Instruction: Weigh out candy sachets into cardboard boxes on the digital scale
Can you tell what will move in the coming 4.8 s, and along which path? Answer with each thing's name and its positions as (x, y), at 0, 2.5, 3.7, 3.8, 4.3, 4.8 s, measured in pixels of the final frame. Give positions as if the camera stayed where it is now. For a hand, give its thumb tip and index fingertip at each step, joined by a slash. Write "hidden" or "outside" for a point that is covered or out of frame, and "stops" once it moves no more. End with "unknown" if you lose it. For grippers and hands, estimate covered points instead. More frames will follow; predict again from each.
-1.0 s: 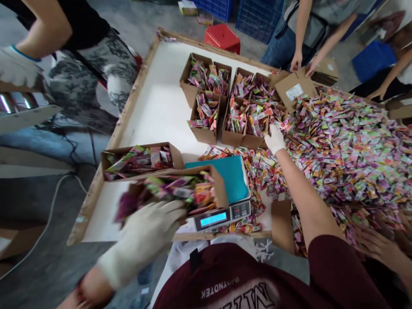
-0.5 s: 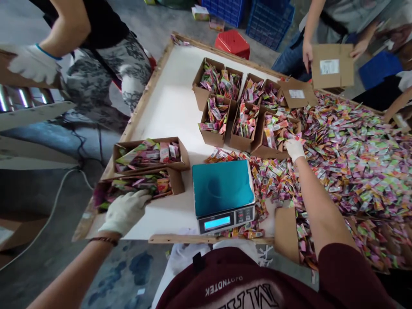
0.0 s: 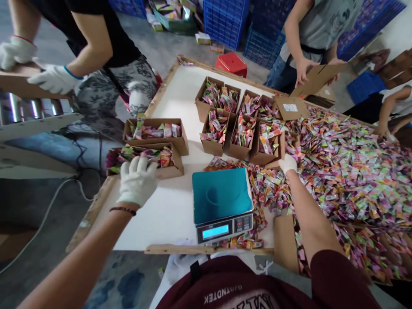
cardboard box of candy sachets: (156, 135) (129, 112) hidden hidden hidden hidden
cardboard box of candy sachets: hidden (227, 194) (227, 195) (226, 192) (181, 203) (132, 193)
cardboard box of candy sachets: (268, 142) (268, 149) (268, 149) (268, 149) (268, 141) (280, 149)
left hand: (157, 176)/(157, 168) (177, 226)/(181, 213) (240, 229)/(240, 208) (235, 226)/(238, 207) (179, 230)/(195, 224) (146, 202)/(148, 203)

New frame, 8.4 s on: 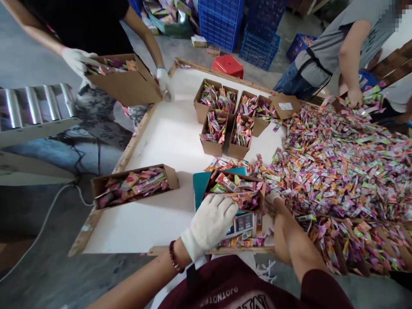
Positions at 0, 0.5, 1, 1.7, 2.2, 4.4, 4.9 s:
cardboard box of candy sachets: (235, 191) (188, 211) (133, 215) (137, 180) stops
cardboard box of candy sachets: (241, 136) (243, 134) (256, 142) (231, 190) (229, 190) (232, 189) (232, 189)
left hand: (235, 215)/(234, 211) (182, 236)/(189, 236) (128, 230)/(139, 231) (153, 212)/(152, 202) (169, 240)/(169, 232) (205, 252)/(210, 248) (231, 252)/(228, 247)

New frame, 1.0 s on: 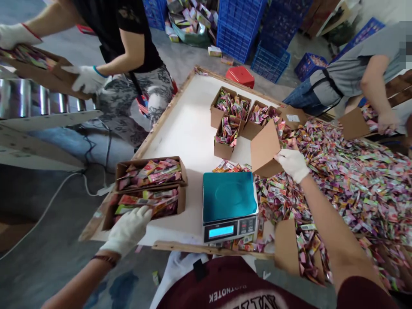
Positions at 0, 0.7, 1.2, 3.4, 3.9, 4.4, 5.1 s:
cardboard box of candy sachets: (145, 206) (153, 174) stops
cardboard box of candy sachets: (266, 149) (242, 191) (240, 190) (243, 189) stops
left hand: (145, 218)/(153, 221) (171, 203)/(170, 194) (179, 233)/(179, 225) (209, 250)/(214, 247) (233, 253)/(231, 249) (248, 230)/(248, 230) (240, 222)/(237, 213)
right hand: (276, 155)/(276, 161) (266, 222)/(263, 210) (257, 204)/(251, 196) unknown

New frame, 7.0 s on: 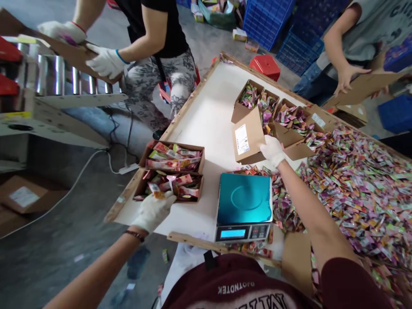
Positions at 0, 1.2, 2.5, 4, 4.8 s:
cardboard box of candy sachets: (169, 186) (182, 213) (183, 212) stops
cardboard box of candy sachets with white label: (250, 135) (263, 201) stops
left hand: (167, 203)/(172, 204) (186, 229)/(184, 227) (187, 226)/(184, 223) stops
right hand: (260, 145)/(259, 142) (282, 212)/(290, 204) (324, 199)/(309, 189) unknown

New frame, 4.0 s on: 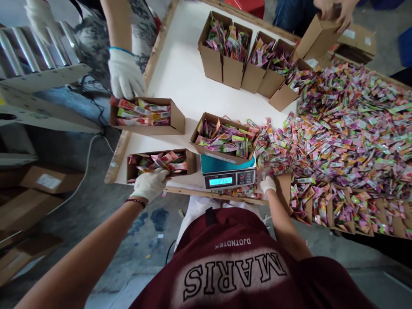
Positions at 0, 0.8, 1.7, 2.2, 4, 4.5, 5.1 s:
cardboard box of candy sachets: (161, 164) (161, 164) (157, 166) (132, 164) (221, 142) stops
cardboard box of candy sachets with white label: (225, 139) (225, 139) (196, 107) (150, 76) (176, 89) stops
left hand: (169, 178)/(167, 176) (170, 178)/(167, 176) (161, 182)/(170, 182) (134, 190)/(150, 187) (186, 179)/(188, 178) (194, 174)/(197, 173) (214, 152)/(214, 152)

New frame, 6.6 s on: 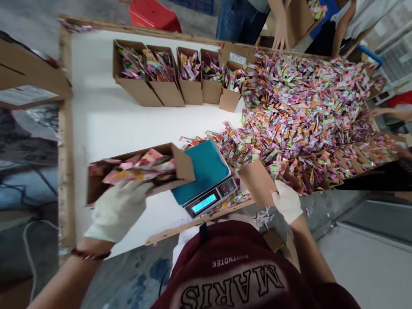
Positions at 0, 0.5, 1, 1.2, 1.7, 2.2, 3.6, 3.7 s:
cardboard box of candy sachets: (142, 174) (69, 168) (64, 180) stops
cardboard box of candy sachets: (264, 182) (179, 161) (177, 172) stops
left hand: (143, 195)/(152, 192) (96, 179)/(89, 185) (117, 213)/(110, 206) (134, 216)/(115, 197) (142, 201)/(149, 202) (208, 159)/(211, 155) (160, 147)/(162, 151) (174, 149)/(177, 155)
right hand: (265, 189)/(267, 183) (199, 174)/(194, 176) (230, 170)/(225, 157) (218, 164)/(210, 148) (186, 171)/(181, 172) (261, 144)/(252, 130) (194, 170)/(188, 171) (198, 168)/(195, 169)

